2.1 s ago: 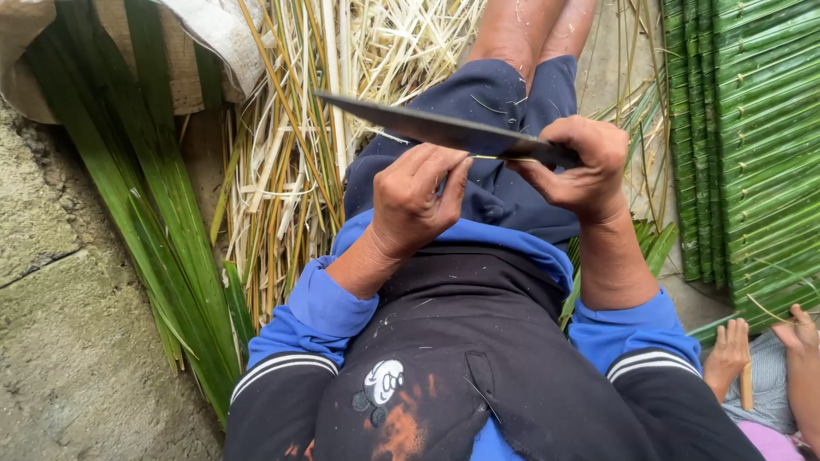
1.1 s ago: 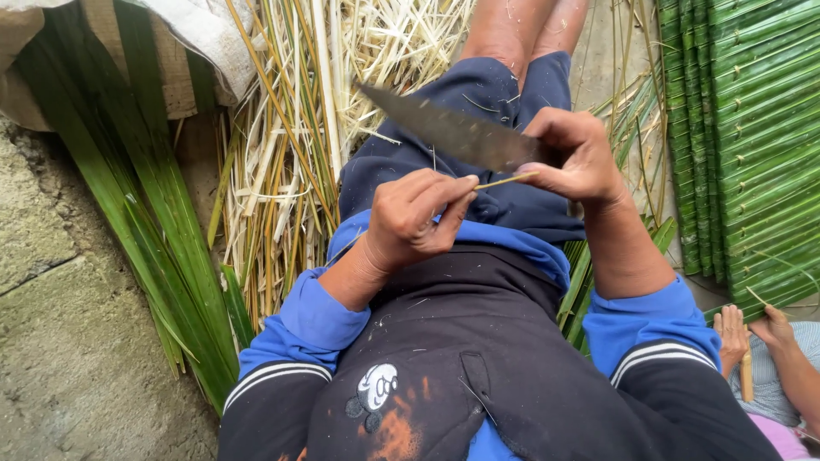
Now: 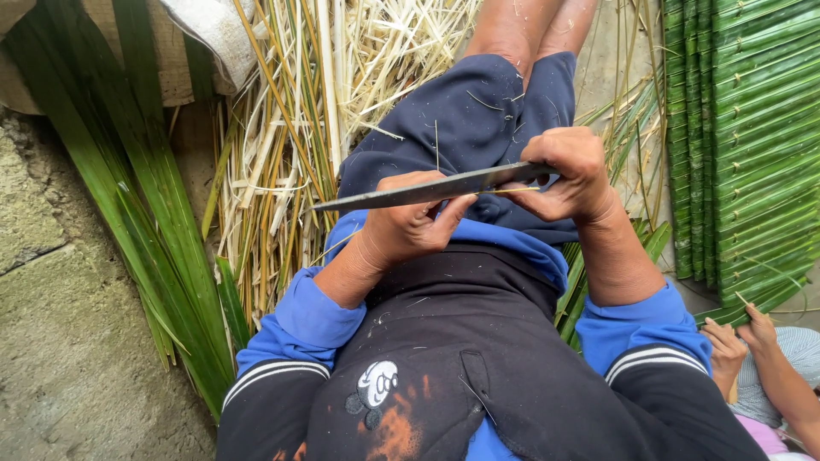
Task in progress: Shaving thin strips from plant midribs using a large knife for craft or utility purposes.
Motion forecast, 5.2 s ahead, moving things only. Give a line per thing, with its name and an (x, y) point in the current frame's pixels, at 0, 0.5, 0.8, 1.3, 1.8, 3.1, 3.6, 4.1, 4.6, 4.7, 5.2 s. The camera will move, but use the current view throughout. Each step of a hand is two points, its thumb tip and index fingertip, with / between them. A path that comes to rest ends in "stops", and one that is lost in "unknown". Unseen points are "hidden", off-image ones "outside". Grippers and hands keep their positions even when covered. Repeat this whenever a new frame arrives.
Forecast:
large knife with wooden handle: (466, 183) (455, 182) (453, 180) (436, 154) (454, 159) (486, 112) (496, 96) stops
long thin green midrib strip: (479, 193) (478, 202) (476, 202) (470, 187) (440, 166) (375, 148) (418, 147) (433, 93) (419, 110) stops
left hand: (470, 186)/(452, 207) (471, 192)/(459, 205) (472, 190)/(456, 204) (466, 185)/(458, 202) (437, 170)/(438, 185) (383, 83)/(396, 80) (443, 102)/(453, 101) (432, 99)/(435, 92) (417, 90)/(430, 77) (427, 86)/(437, 81) (444, 15)/(427, 80)
right hand: (493, 183)/(525, 172) (491, 203)/(505, 182) (490, 204)/(502, 187) (477, 192)/(484, 184) (490, 200)/(495, 196) (501, 129)/(521, 112) (473, 70)/(469, 53) (481, 82)/(477, 70) (467, 100)/(472, 92) (473, 95)/(478, 83) (458, 96)/(463, 84)

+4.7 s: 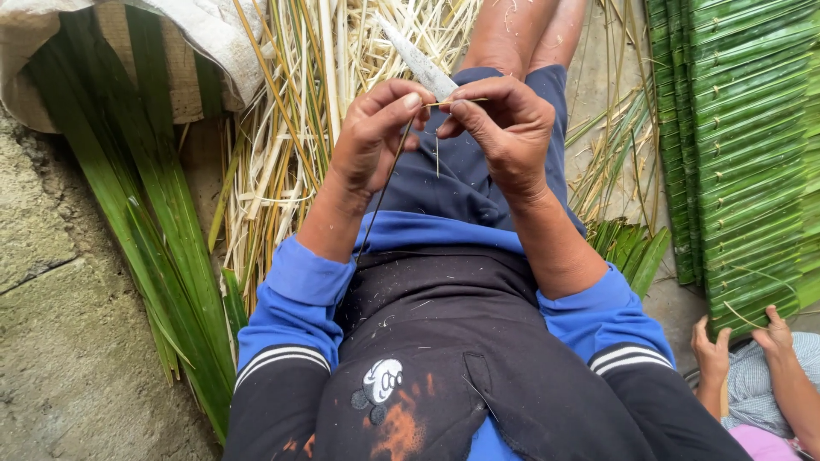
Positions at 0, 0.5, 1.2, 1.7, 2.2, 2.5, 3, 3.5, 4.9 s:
long thin green midrib strip: (407, 128) (409, 126) (412, 133) (416, 143) (405, 165) (427, 133) (434, 111) (412, 151) (419, 136)
left hand: (413, 102)/(422, 96) (426, 36)/(413, 96) (399, 31)/(401, 95) (397, 30)/(397, 88) (375, 23)/(385, 83) (422, 27)/(465, 83) (425, 20)/(432, 69) (381, 12)/(397, 57) (432, 2)/(444, 29)
right hand: (455, 109)/(459, 98) (442, 110)/(445, 99) (442, 114)/(457, 88) (426, 141)/(433, 121) (419, 169)/(421, 156) (448, 118)/(460, 101) (444, 111)/(454, 89) (423, 154)/(430, 136) (430, 142)/(435, 126)

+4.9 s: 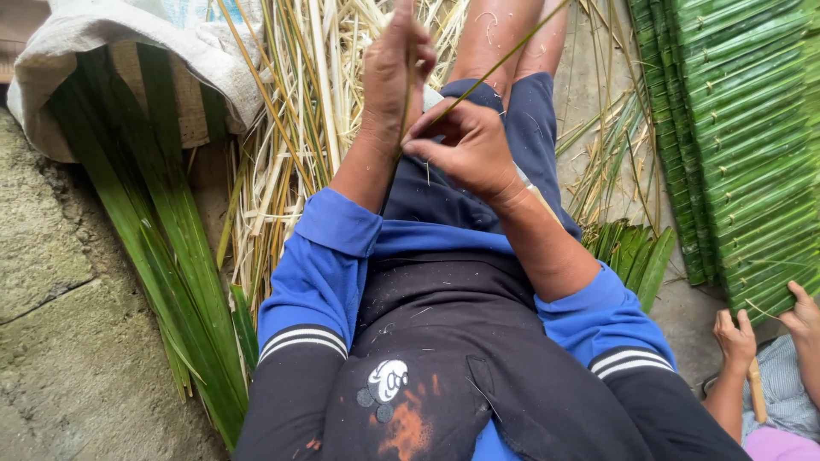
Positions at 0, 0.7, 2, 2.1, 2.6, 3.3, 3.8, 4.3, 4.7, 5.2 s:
long thin green midrib strip: (401, 145) (417, 99) (412, 105) (409, 110) (401, 139) (406, 119) (416, 102) (301, 101) (213, 100) (378, 124)
left hand: (403, 16)/(418, 40) (401, 5)/(413, 43) (398, 3)/(409, 41) (392, 5)/(405, 43) (403, 1)/(419, 39) (376, 3)/(393, 40) (410, 34)/(420, 72) (41, 240)/(56, 242) (181, 106)/(187, 70) (337, 14)/(355, 47)
right hand: (412, 150)/(415, 134) (425, 101)/(438, 72) (419, 113)/(427, 89) (417, 119)/(425, 96) (415, 140)/(419, 124) (414, 126)/(421, 104) (420, 98)/(434, 82) (50, 285)/(64, 268) (201, 132)/(196, 113) (384, 121)/(390, 104)

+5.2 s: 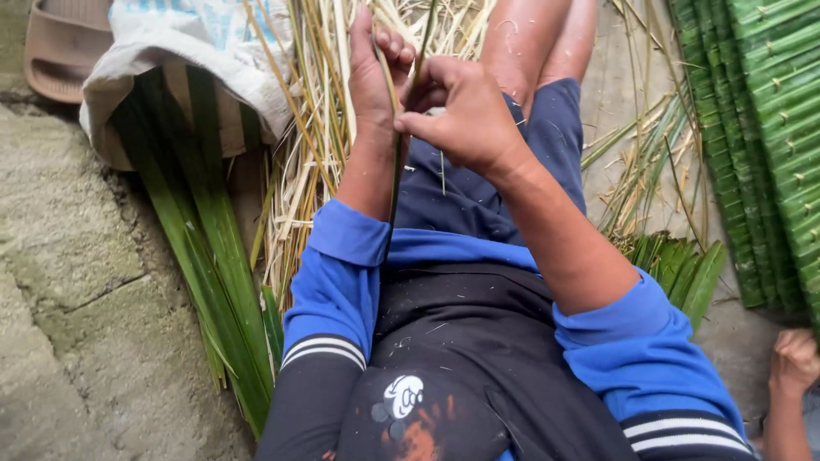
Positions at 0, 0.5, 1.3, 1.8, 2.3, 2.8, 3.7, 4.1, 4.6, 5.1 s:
long thin green midrib strip: (400, 125) (392, 112) (384, 144) (386, 108) (377, 142) (373, 116) (368, 108) (368, 101) (360, 132) (360, 93)
left hand: (360, 14)/(378, 47) (381, 23)/(392, 69) (376, 18)/(391, 53) (361, 24)/(382, 57) (340, 18)/(357, 50) (352, 34)/(373, 72) (356, 41)/(377, 73) (338, 29)/(364, 60) (309, 21)/(330, 47) (327, 19)/(353, 53)
right hand: (405, 124)/(412, 106) (402, 107)/(416, 89) (394, 143)/(397, 121) (394, 106)/(402, 78) (384, 143)/(388, 121) (383, 114)/(386, 87) (375, 97)/(386, 78) (375, 102)/(377, 69) (364, 137)/(366, 109) (367, 103)/(368, 73)

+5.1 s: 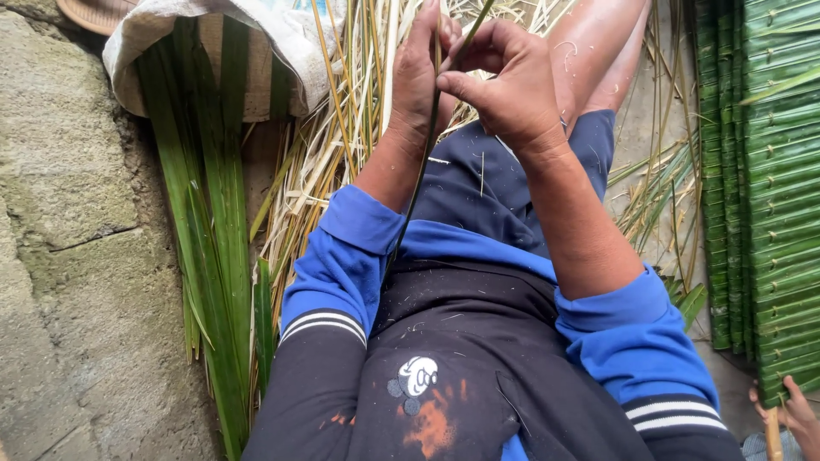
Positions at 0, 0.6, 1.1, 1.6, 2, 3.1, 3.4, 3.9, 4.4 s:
long thin green midrib strip: (437, 85) (423, 119) (440, 74) (425, 119) (457, 87) (442, 96) (439, 89) (426, 130) (447, 78)
left hand: (425, 9)/(438, 46) (414, 6)/(426, 33) outside/(444, 29) (411, 0)/(418, 24) (467, 26)/(479, 54) (439, 16)/(449, 48) (430, 24)/(438, 54) (389, 8)/(403, 33) (452, 14)/(462, 50)
right hand: (441, 94)/(451, 66) (429, 118)/(441, 94) (448, 74)/(462, 41) (432, 119)/(443, 95) (471, 77)/(492, 62) (448, 95)/(463, 75) (444, 91)/(457, 59) (433, 130)/(443, 109) (454, 77)/(473, 57)

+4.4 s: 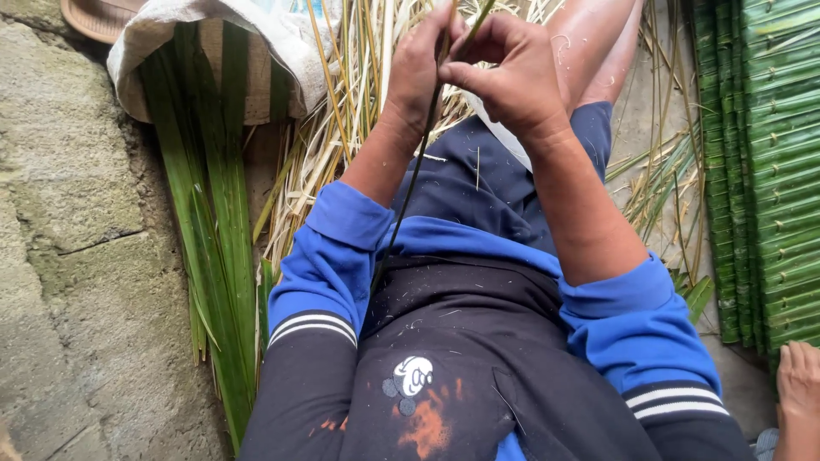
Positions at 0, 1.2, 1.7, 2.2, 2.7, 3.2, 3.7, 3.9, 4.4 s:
long thin green midrib strip: (439, 77) (426, 122) (419, 117) (419, 134) (441, 81) (432, 103) (418, 145) (420, 145) (417, 98)
left hand: (443, 12)/(454, 49) (404, 13)/(422, 25) (403, 31)/(411, 47) (408, 26)/(418, 37) (434, 30)/(452, 54) (406, 35)/(425, 60) (386, 30)/(401, 58) (421, 43)/(433, 69) (410, 15)/(438, 39)
right hand: (447, 75)/(465, 56) (433, 122)/(441, 104) (425, 120)/(428, 96) (428, 135)/(429, 117) (449, 80)/(458, 58) (434, 104)/(442, 81) (425, 150)/(429, 130) (426, 150)/(432, 130) (422, 103)/(428, 82)

